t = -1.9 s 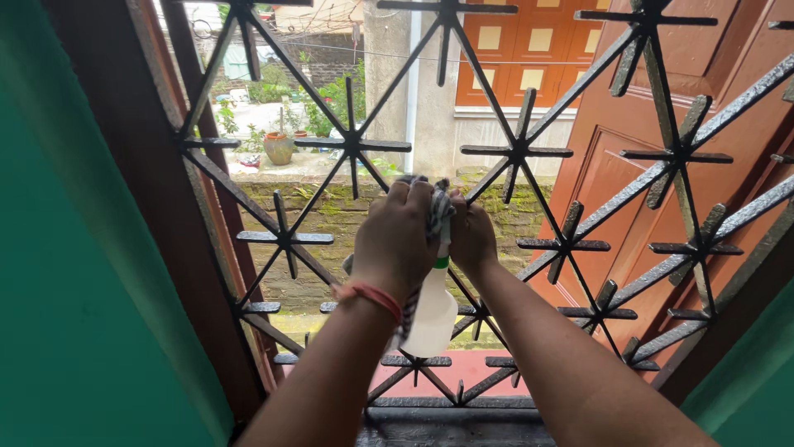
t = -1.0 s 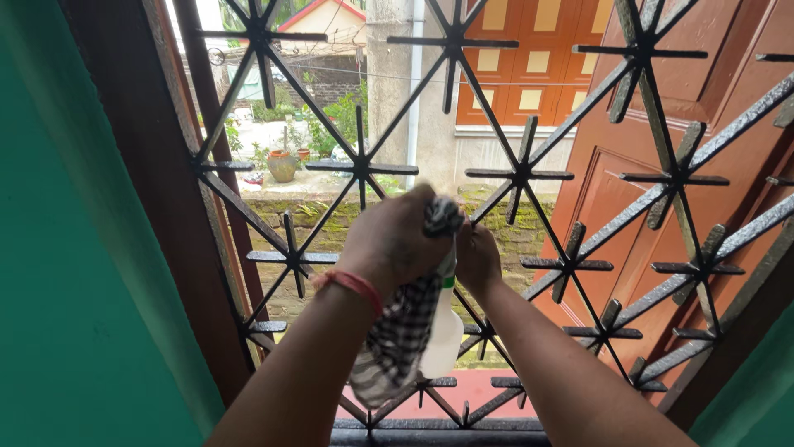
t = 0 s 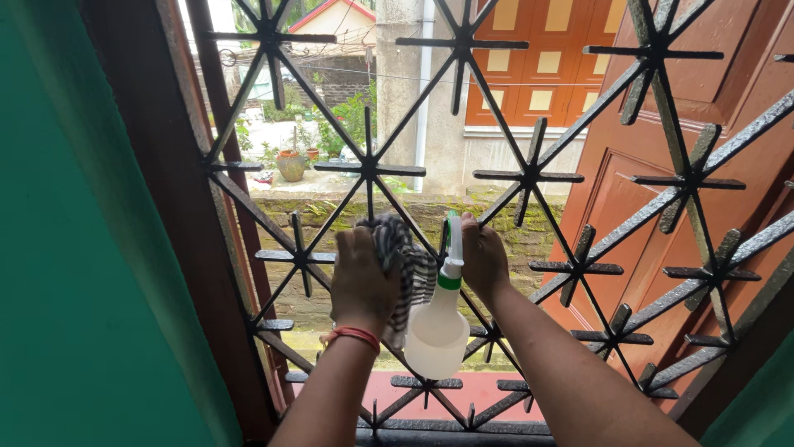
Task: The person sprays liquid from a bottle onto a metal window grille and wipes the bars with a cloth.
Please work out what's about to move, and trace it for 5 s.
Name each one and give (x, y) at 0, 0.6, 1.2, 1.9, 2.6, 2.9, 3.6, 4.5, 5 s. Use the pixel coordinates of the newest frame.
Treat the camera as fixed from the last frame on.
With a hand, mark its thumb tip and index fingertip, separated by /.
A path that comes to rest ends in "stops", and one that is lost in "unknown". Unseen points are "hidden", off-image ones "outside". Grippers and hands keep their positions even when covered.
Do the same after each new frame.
black and white checkered cloth: (402, 267) (422, 262) (420, 316) (442, 323) (421, 278) (416, 142) (441, 221) (445, 280) (423, 153)
left hand: (396, 263)/(369, 229) (434, 254)/(396, 221) (434, 276)/(423, 241) (447, 291)/(437, 255) (432, 274)/(406, 229) (424, 171)/(423, 108) (443, 229)/(436, 172) (439, 278)/(441, 239) (431, 188)/(432, 143)

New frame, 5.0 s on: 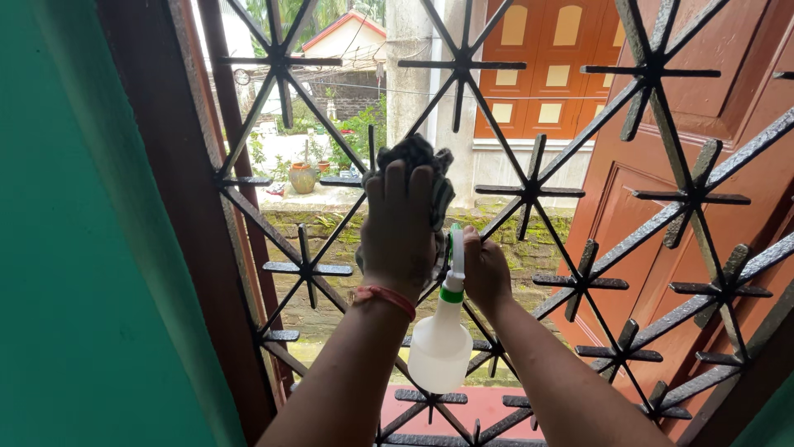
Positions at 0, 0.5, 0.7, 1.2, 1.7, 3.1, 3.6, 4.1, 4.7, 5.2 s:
black and white checkered cloth: (419, 174) (434, 233) (440, 288) (441, 191) (452, 235) (401, 350) (495, 296) (536, 267) (475, 284) (499, 359)
left hand: (428, 206)/(427, 165) (440, 280)/(440, 237) (454, 291)/(435, 240) (448, 208)/(453, 173) (461, 276)/(454, 238) (432, 335)/(440, 314) (487, 291)/(494, 258) (471, 285)/(410, 257) (462, 301)/(433, 280) (461, 316)/(424, 261)
right hand: (471, 228)/(456, 260) (468, 229)/(455, 264) (470, 229)/(454, 262) (472, 229)/(459, 264) (471, 233)/(458, 262) (461, 231)/(453, 256) (479, 314)/(499, 267) (529, 280)/(554, 214) (474, 309)/(474, 256) (490, 345)/(494, 305)

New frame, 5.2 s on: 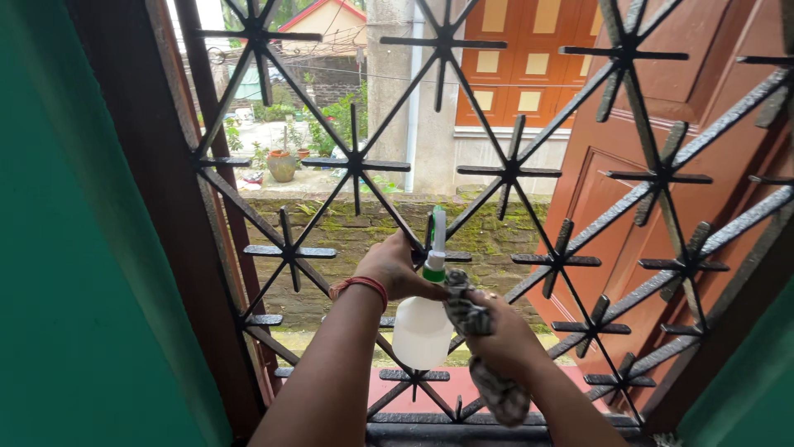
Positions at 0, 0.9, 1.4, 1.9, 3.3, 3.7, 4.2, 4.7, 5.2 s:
black and white checkered cloth: (481, 341) (468, 279) (464, 279) (525, 337) (468, 316) (472, 302) (461, 320) (467, 310) (471, 305)
left hand: (445, 300)/(408, 250) (444, 316)/(413, 265) (442, 315)/(410, 266) (440, 314)/(412, 260) (438, 313)/(409, 270) (440, 316)/(414, 266) (438, 306)/(417, 263) (434, 299)/(410, 260) (443, 307)/(410, 266)
right hand: (472, 328)/(476, 290) (438, 245)/(438, 245) (457, 255)/(476, 230) (511, 300)/(503, 282) (460, 264)/(450, 251) (461, 230)/(451, 225) (446, 272)/(439, 257) (460, 259)/(464, 245) (441, 237)/(440, 232)

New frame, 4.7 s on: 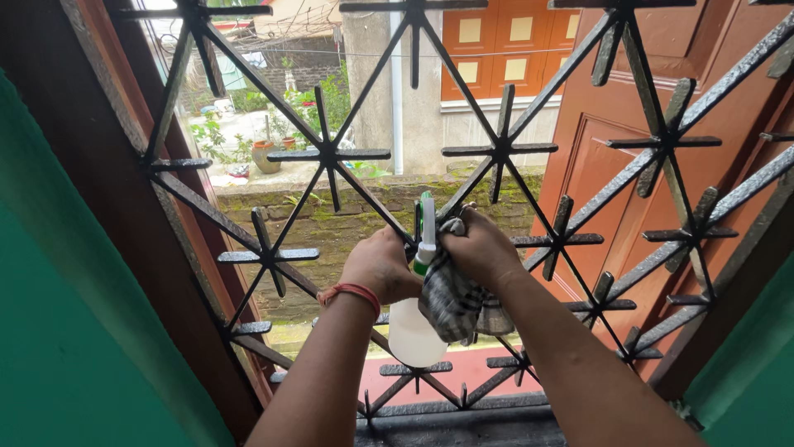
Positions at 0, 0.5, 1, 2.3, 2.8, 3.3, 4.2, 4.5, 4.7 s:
black and white checkered cloth: (457, 292) (461, 286) (456, 317) (453, 293) (464, 316) (469, 296) (456, 296) (500, 320) (470, 232)
left hand: (420, 284)/(393, 245) (430, 293)/(393, 251) (435, 295)/(391, 250) (424, 291)/(392, 260) (428, 294)/(392, 248) (430, 289)/(391, 248) (425, 291)/(388, 244) (425, 292)/(387, 246) (419, 293)/(385, 245)
right hand: (445, 239)/(449, 224) (424, 218)/(424, 212) (444, 269)/(444, 253) (434, 224)/(442, 230) (448, 255)/(441, 240) (425, 211)/(426, 206) (436, 253)/(438, 230) (465, 256)/(475, 216) (465, 200)/(486, 143)

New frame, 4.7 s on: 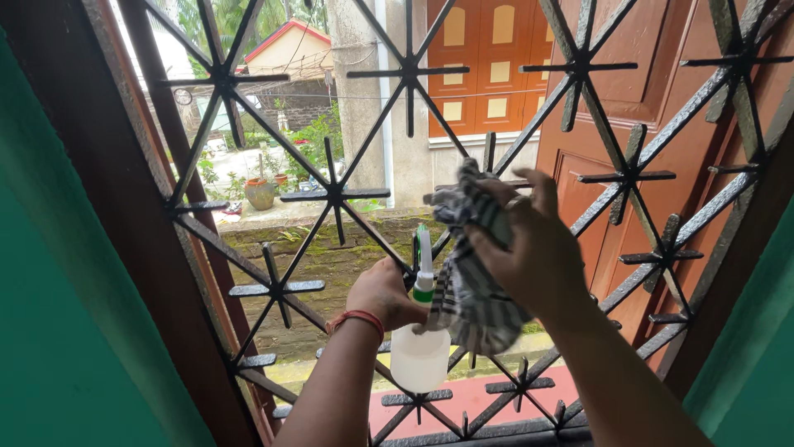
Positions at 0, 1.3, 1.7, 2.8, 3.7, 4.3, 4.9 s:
black and white checkered cloth: (476, 261) (454, 348) (448, 300) (455, 318) (470, 324) (450, 337) (466, 332)
left hand: (428, 320)/(394, 275) (435, 316)/(399, 275) (436, 302)/(394, 277) (437, 319)/(401, 276) stops
right hand: (471, 232)/(488, 181) (447, 338)/(458, 323) (455, 269)/(462, 263) (431, 262)/(442, 255) (429, 251)/(435, 249) (444, 292)/(446, 268) (440, 262)/(447, 258)

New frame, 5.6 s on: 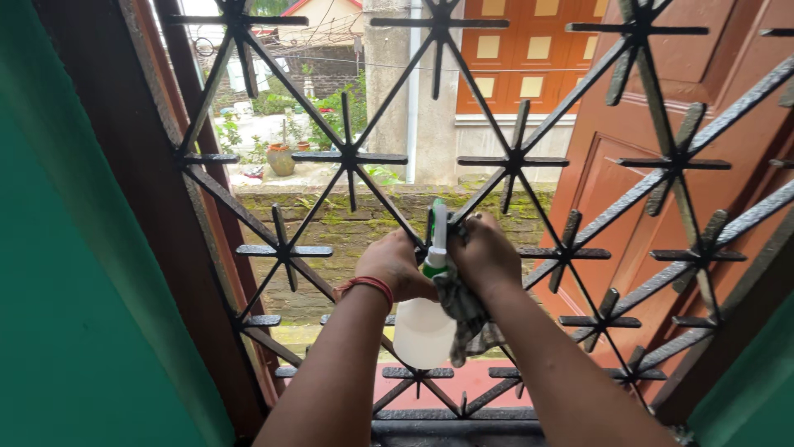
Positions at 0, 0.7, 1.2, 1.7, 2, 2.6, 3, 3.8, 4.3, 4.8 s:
black and white checkered cloth: (466, 304) (472, 316) (478, 296) (471, 301) (463, 307) (474, 306) (479, 301) (457, 294) (485, 252) (448, 260)
left hand: (444, 299)/(410, 255) (444, 295)/(408, 251) (441, 295)/(414, 252) (443, 300)/(404, 252) (442, 296)/(405, 245) (447, 295)/(403, 245) (442, 295)/(402, 248) (446, 295)/(404, 245) (441, 292)/(401, 246) (437, 276)/(401, 246)
right hand: (447, 233)/(457, 229) (461, 255)/(461, 237) (445, 218)/(447, 213) (450, 223)/(461, 224) (457, 252)/(460, 238) (452, 238)/(460, 234) (437, 219)/(439, 216) (455, 271)/(457, 252) (491, 227)/(503, 198) (455, 249)/(470, 235)

